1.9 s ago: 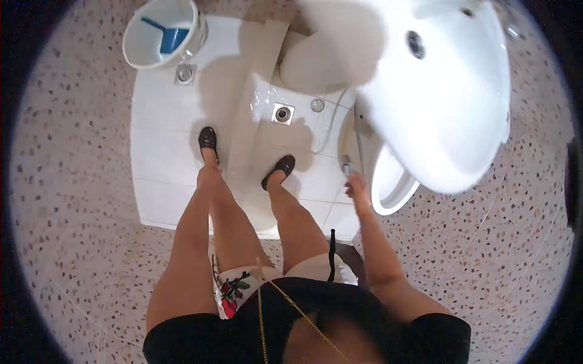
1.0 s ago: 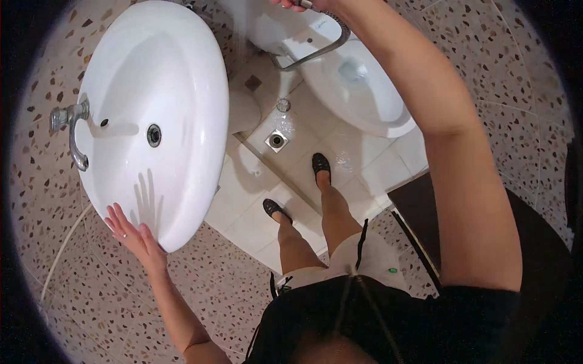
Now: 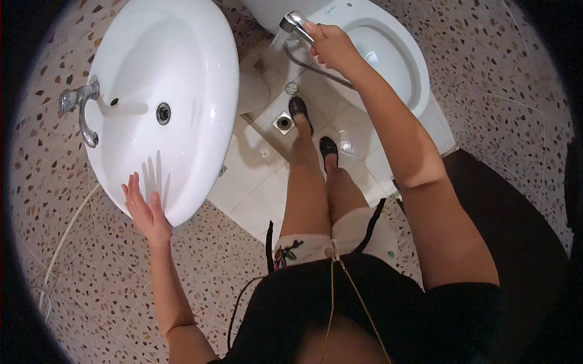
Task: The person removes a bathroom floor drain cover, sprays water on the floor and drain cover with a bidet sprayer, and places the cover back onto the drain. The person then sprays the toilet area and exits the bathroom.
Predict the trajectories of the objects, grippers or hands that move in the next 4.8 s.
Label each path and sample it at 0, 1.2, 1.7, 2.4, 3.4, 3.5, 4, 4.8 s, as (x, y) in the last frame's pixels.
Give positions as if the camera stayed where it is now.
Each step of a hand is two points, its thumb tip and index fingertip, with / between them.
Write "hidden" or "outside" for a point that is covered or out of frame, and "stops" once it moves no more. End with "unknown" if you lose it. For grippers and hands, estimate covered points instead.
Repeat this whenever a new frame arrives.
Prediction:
round perforated metal drain cover: (291, 88) (291, 88) (289, 145) (288, 139) (288, 181) (288, 186) (283, 230) (260, 208)
chrome bidet sprayer with hose: (300, 29) (320, 132) (318, 158) (297, 154) (342, 130) (342, 116) (308, 61) (256, 10)
left hand: (154, 192)/(135, 175) (290, 161)/(288, 158) (289, 149)/(284, 142) (283, 145)/(283, 144) (284, 188)/(282, 186) (281, 194)/(280, 191) (277, 238)/(276, 237) (258, 221)/(257, 218)
right hand: (305, 25)/(308, 39) (331, 132)/(330, 141) (320, 160)/(322, 157) (297, 159)/(300, 156) (343, 135)/(345, 135) (339, 122)/(341, 124) (305, 66)/(315, 77) (250, 6)/(266, 18)

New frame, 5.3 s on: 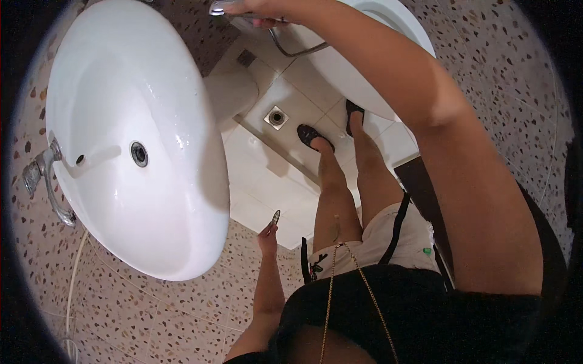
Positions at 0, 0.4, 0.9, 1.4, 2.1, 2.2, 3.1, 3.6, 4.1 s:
round perforated metal drain cover: (276, 217) (277, 221) (248, 241) (234, 236) (203, 251) (201, 252) (230, 252) (294, 254) (330, 263)
chrome bidet sprayer with hose: (232, 11) (267, 19) (270, 30) (275, 34) (322, 39) (317, 39) (298, 51) (362, 76) (365, 188)
left hand: (275, 225)/(273, 221) (275, 229)/(273, 226) (247, 246)/(246, 243) (233, 247)/(231, 242) (206, 262)/(205, 258) (204, 264)/(203, 258) (232, 261)/(231, 258) (298, 264)/(293, 260) (333, 273)/(328, 269)
right hand: (228, 10)/(251, 20) (256, 10)/(288, 23) (257, 18)/(280, 38) (254, 21)/(275, 45) (310, 23)/(323, 47) (304, 24)/(318, 47) (289, 35)/(303, 48) (357, 74)/(364, 85) (367, 190)/(373, 178)

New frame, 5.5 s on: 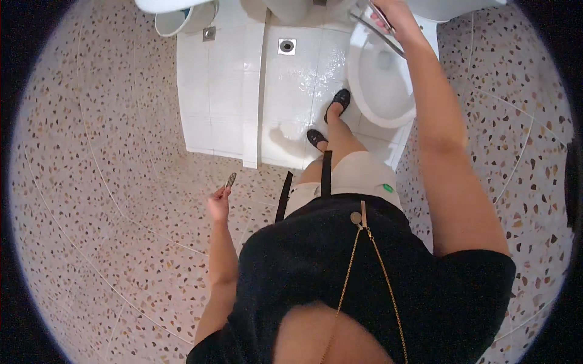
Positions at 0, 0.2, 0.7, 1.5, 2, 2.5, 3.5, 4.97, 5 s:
round perforated metal drain cover: (231, 180) (233, 203) (240, 207) (228, 152) (211, 88) (197, 39) (204, 42) (267, 40) (268, 40)
chrome bidet sprayer with hose: (377, 13) (333, 70) (293, 114) outside (470, 34) (449, 97) (396, 151) (292, 95) (293, 98)
left hand: (227, 190)/(226, 190) (232, 208)/(231, 208) (239, 213)/(236, 212) (225, 158)/(221, 156) (206, 95)/(204, 89) (193, 40)/(194, 36) (195, 44)/(197, 41) (269, 42)/(265, 41) (270, 41)/(266, 40)
right hand: outside/(363, 12) (331, 75)/(338, 80) (297, 114)/(300, 117) outside (470, 35)/(464, 33) (449, 97)/(445, 100) (397, 145)/(394, 142) (285, 102)/(296, 100) (286, 104)/(297, 102)

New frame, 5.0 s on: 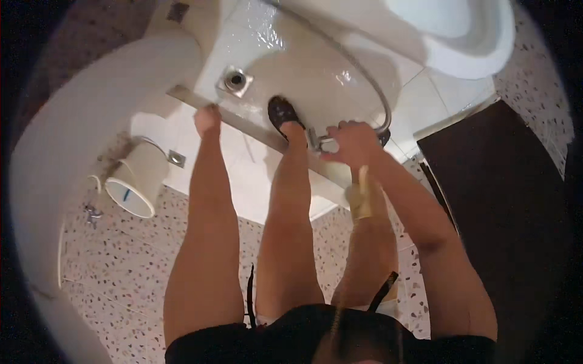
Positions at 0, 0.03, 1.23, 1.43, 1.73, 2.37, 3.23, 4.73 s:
round perforated metal drain cover: (214, 107) (216, 105) (222, 135) (226, 132) (226, 141) (230, 130) (230, 140) (226, 93)
chrome bidet sprayer with hose: (321, 139) (326, 138) (309, 77) (297, 67) (273, 48) (316, 117) (307, 44) (339, 143)
left hand: (218, 106)/(215, 111) (218, 104)/(216, 108) (221, 138)/(219, 140) (224, 139)/(222, 139) (225, 146)/(223, 146) (229, 136)/(226, 135) (232, 145)/(228, 143) (229, 99)/(228, 104)
right hand: (324, 162)/(333, 137) (329, 159)/(337, 135) (302, 91)/(318, 79) (225, 17)/(246, 23) (272, 51)/(278, 60) (315, 132)/(329, 111) (303, 36)/(312, 52) (343, 156)/(355, 137)

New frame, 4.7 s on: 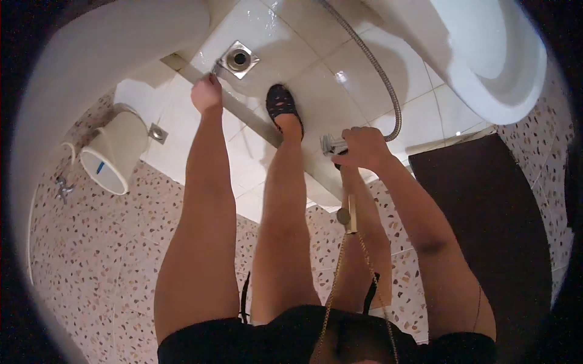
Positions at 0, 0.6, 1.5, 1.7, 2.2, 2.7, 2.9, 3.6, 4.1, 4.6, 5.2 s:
round perforated metal drain cover: (216, 69) (234, 55) (240, 57) stops
chrome bidet sprayer with hose: (334, 145) (323, 123) (318, 110) (313, 112) (266, 160) (533, 242) (512, 275) hidden hidden hidden hidden
left hand: (218, 77)/(215, 82) (258, 65)/(235, 53) (268, 68)/(239, 54) (271, 71)/(243, 57) (263, 83)/(269, 84) (321, 130)/(327, 100) (487, 330)/(484, 230) unknown
right hand: (337, 159)/(351, 141) (324, 139)/(336, 121) (318, 124)/(334, 110) (316, 126)/(330, 111) (276, 174)/(288, 156) (541, 250)/(523, 232) (493, 330)/(470, 283) (546, 98)/(537, 93) (485, 195)/(481, 196) (422, 262)/(419, 259) (431, 313)/(432, 306)

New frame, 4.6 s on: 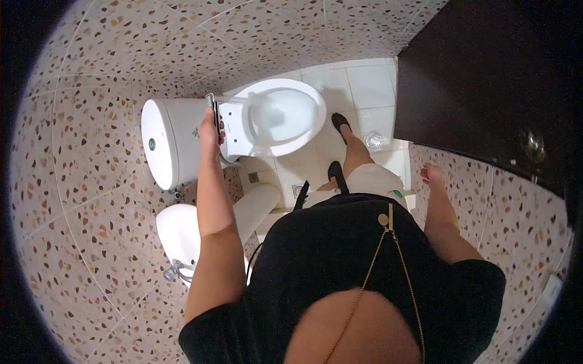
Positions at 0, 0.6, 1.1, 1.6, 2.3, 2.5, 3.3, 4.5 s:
chrome bidet sprayer with hose: (214, 109) (250, 136) (256, 87) (281, 93) (348, 156) (338, 161) (124, 222) (166, 206)
dark brown door: (483, 91) (483, 91) (474, 103) (458, 114) (436, 126) (434, 118) (450, 83) (461, 84)
left hand: (205, 112)/(217, 121) (242, 137)/(241, 148) (249, 89)/(256, 106) (274, 95)/(279, 110) (339, 157)/(332, 167) (330, 164)/(321, 170) (130, 212)/(128, 216) (169, 198)/(167, 201)
right hand: (419, 161)/(418, 163) (459, 165)/(457, 162) (492, 149)/(496, 145) (492, 143)/(503, 147) (487, 146)/(501, 149) (481, 136)/(496, 141) (455, 121)/(476, 127) (443, 111)/(463, 107)

